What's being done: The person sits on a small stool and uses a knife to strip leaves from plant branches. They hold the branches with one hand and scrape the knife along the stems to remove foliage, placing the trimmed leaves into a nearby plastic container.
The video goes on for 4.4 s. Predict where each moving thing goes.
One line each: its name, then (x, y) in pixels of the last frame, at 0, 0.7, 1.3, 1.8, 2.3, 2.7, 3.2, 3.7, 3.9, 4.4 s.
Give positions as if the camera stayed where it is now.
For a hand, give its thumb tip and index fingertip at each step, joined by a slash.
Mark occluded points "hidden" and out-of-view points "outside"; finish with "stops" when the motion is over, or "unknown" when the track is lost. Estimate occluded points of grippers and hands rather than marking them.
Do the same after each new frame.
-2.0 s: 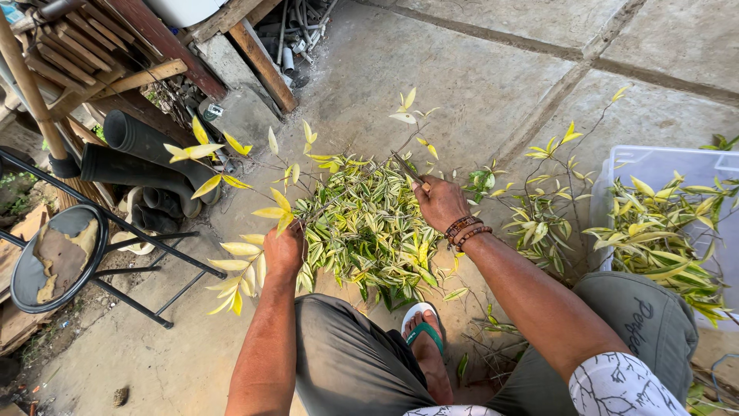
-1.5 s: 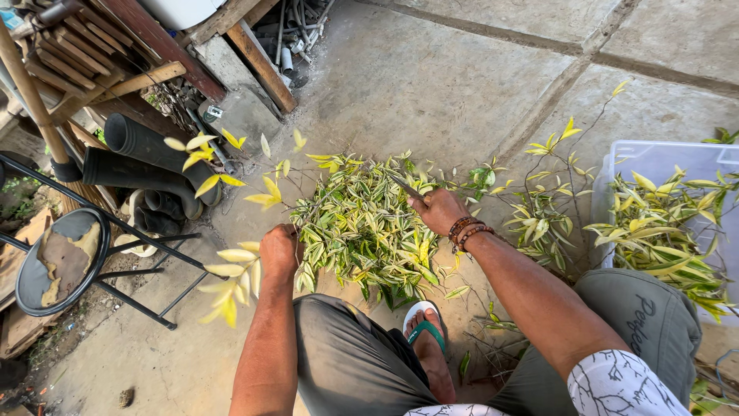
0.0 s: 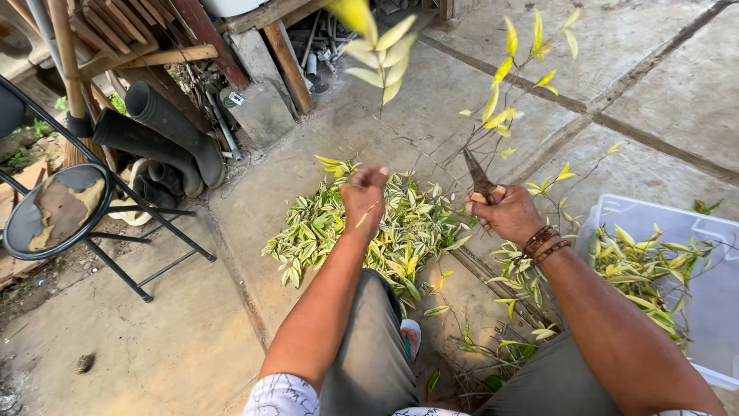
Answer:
wooden-handled cutting blade: (480, 180) (468, 207) (476, 201) (462, 190) (437, 198) (431, 207) (475, 184) (443, 191) (431, 198) (423, 203)
forked yellow-leaved branch: (453, 156) (443, 177) (389, 166) (414, 194) (417, 200) (419, 203) (381, 172) (388, 178) (389, 180) (393, 191)
left hand: (388, 168)/(386, 165) (437, 181)/(441, 172) (383, 169)/(389, 175) (408, 201)/(412, 206) (411, 205)/(413, 209) (401, 201)/(406, 206) (359, 181)/(364, 184) (365, 180)/(370, 188) (368, 181)/(371, 188) (374, 182)/(377, 192)
right hand: (468, 207)/(484, 213) (465, 232)/(489, 239) (478, 216)/(493, 222) (463, 196)/(467, 189) (444, 202)/(453, 199) (435, 206)/(452, 217) (476, 190)/(487, 198) (452, 200)/(453, 189) (446, 208)/(449, 200) (435, 213)/(442, 204)

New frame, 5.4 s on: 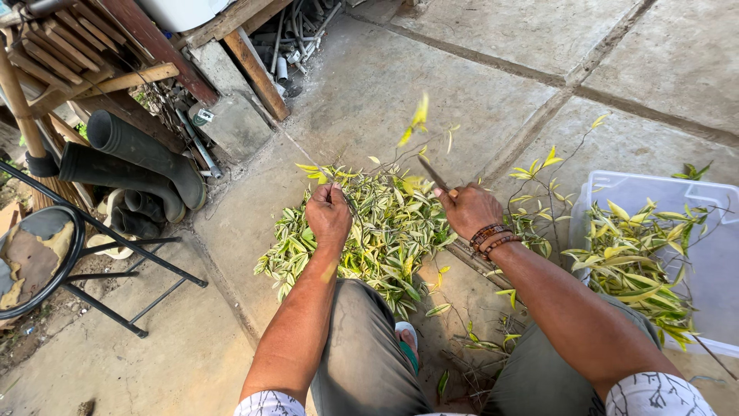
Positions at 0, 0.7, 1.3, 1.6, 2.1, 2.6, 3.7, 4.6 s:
wooden-handled cutting blade: (438, 180) (430, 186) (426, 183) (413, 194) (447, 175) (438, 184) (406, 205) (412, 205)
left hand: (336, 184)/(339, 191) (347, 186)/(348, 190) (340, 186)/(344, 194) (338, 186)/(343, 199) (338, 187)/(346, 196) (349, 190)/(355, 196) (344, 188)/(348, 198) (332, 188)/(339, 198)
right hand: (435, 192)/(453, 210) (431, 199)/(447, 215) (425, 195)/(444, 210) (419, 208)/(438, 221) (449, 189)/(460, 199) (440, 197)/(451, 205) (404, 221)/(397, 213) (416, 217)/(437, 229)

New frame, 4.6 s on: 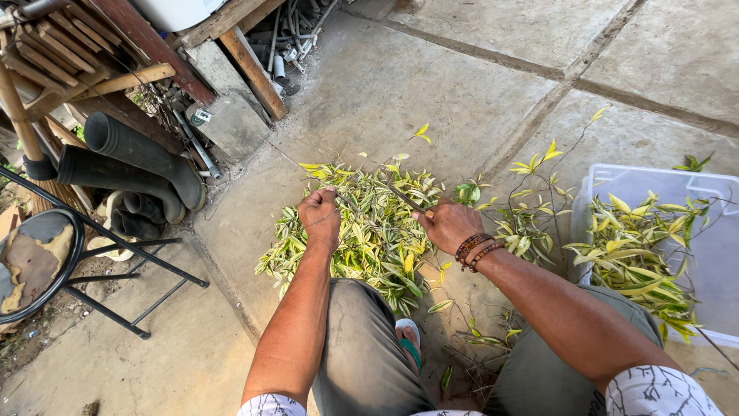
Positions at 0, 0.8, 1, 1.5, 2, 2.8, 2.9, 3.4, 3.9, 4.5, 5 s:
wooden-handled cutting blade: (410, 203) (410, 204) (407, 196) (409, 207) (401, 207) (401, 206) (401, 205) (423, 187) (405, 201) (401, 205) (398, 207)
forked yellow-leaved branch: (346, 196) (348, 197) (346, 197) (346, 198) (346, 196) (348, 195) (347, 196) (340, 195) (339, 187) (342, 175) (350, 167)
left hand: (330, 187)/(337, 197) (334, 189)/(340, 197) (332, 189)/(339, 196) (331, 187)/(335, 191) (336, 186)/(342, 190) (339, 186)/(344, 193) (338, 186)/(343, 192) (329, 186)/(337, 193) (336, 183)/(338, 187) (348, 183)/(347, 187) (361, 187)/(360, 189)
right hand: (414, 215)/(436, 227) (414, 214)/(434, 228) (412, 210)/(431, 228) (412, 220)/(435, 235) (401, 222)/(413, 242) (401, 218)/(412, 240) (402, 216)/(416, 239) (421, 200)/(440, 220) (407, 212)/(420, 214) (404, 218)/(424, 229) (401, 219)/(416, 229)

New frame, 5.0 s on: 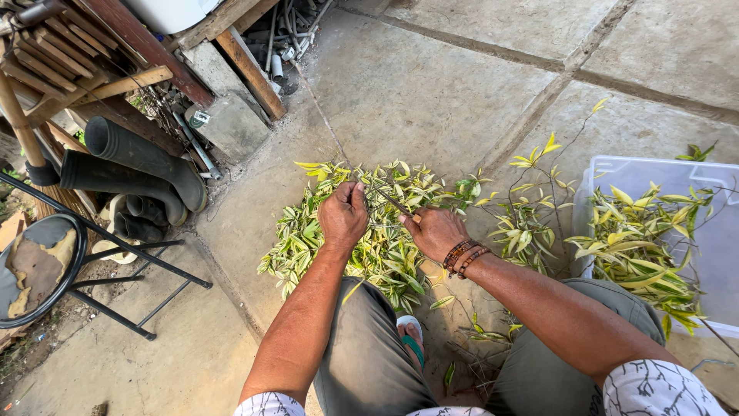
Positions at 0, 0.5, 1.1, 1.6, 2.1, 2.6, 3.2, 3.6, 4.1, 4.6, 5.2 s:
wooden-handled cutting blade: (397, 205) (395, 206) (429, 180) (430, 178) (528, 135) outside outside outside outside outside outside
forked yellow-leaved branch: (349, 165) (354, 158) (319, 196) (318, 180) (330, 168) (593, 281) (618, 365) hidden hidden hidden hidden
long yellow-leaved branch: (551, 177) (551, 177) (551, 177) (551, 177) (551, 177) (551, 177) (551, 177) (561, 189) (583, 180) (592, 152) (584, 93)
left hand: (360, 185)/(359, 187) (367, 187)/(365, 189) (318, 194)/(320, 203) (320, 190)/(318, 191) (344, 177)/(349, 179) (603, 266)/(613, 272) (613, 338)/(619, 343) (587, 295)/(579, 296) (588, 291)/(591, 289) (582, 257)/(594, 254) (592, 219)/(598, 212)
right hand: (400, 217)/(417, 226) (399, 218)/(414, 225) (426, 190)/(439, 207) (429, 188)/(444, 204) (520, 157)/(521, 175) outside outside outside outside outside outside

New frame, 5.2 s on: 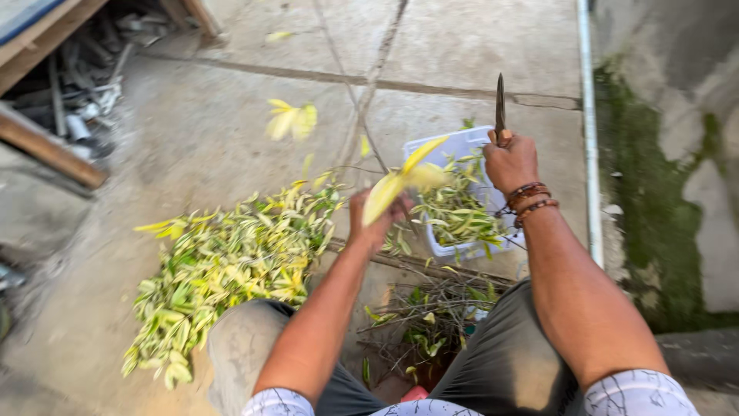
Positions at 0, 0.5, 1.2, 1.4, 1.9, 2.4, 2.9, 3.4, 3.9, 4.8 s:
wooden-handled cutting blade: (500, 112) (337, 218) (258, 221) (258, 216) (259, 222) (256, 237) (250, 234) (260, 232) (264, 243) (261, 216)
long yellow-leaved branch: (352, 98) (191, 149) (179, 148) (187, 147) (158, 158) (203, 145) (211, 143) (231, 141) (235, 143) (224, 151)
left hand: (397, 192)/(401, 185) (238, 217)/(236, 219) (239, 233)/(238, 233) (242, 236)/(238, 237) (230, 242)/(227, 245) (243, 236)/(242, 239) (249, 239)/(250, 240) (254, 239)/(251, 236) (250, 238)/(249, 233) (262, 243)/(260, 246)
right hand: (489, 144)/(490, 144) (344, 235)/(355, 238) (267, 235)/(282, 239) (262, 231)/(280, 238) (263, 237)/(288, 245) (263, 250)/(291, 255) (258, 246)/(289, 255) (267, 249)/(300, 260) (269, 254)/(285, 265) (264, 230)/(288, 249)

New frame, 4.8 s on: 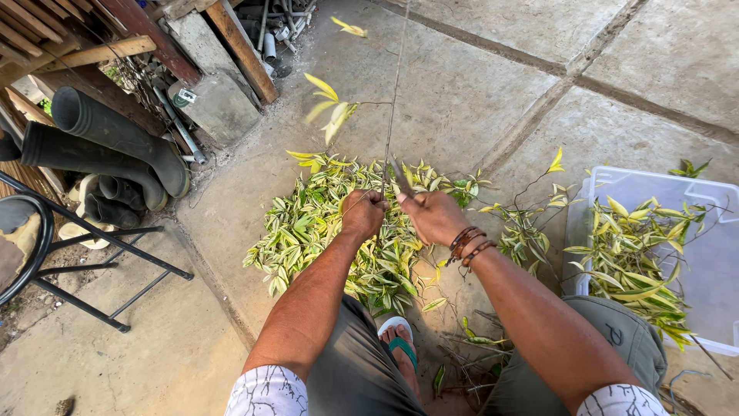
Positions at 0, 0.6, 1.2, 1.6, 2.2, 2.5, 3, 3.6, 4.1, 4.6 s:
wooden-handled cutting blade: (403, 181) (432, 155) (431, 153) (412, 178) (393, 206) (390, 206) (387, 205) (398, 213) (397, 221) (403, 216)
long yellow-leaved branch: (394, 102) (445, 112) (437, 106) (312, 106) (301, 120) (315, 118) (323, 117) (301, 130) (316, 125) (336, 115)
left hand: (387, 205)/(384, 206) (390, 211)/(390, 212) (394, 214)/(394, 215) (365, 183)/(370, 179) (355, 181)/(360, 169) (364, 180)/(369, 169) (365, 180)/(370, 168) (349, 181)/(355, 180) (359, 181)/(365, 180) (357, 191)/(363, 189)
right hand: (400, 198)/(414, 224) (427, 172)/(426, 192) (426, 167)/(430, 194) (414, 200)/(433, 210) (404, 221)/(415, 227) (402, 225)/(409, 228) (395, 219)/(408, 232) (409, 228)/(419, 235) (405, 233)/(411, 235) (405, 222)/(418, 238)

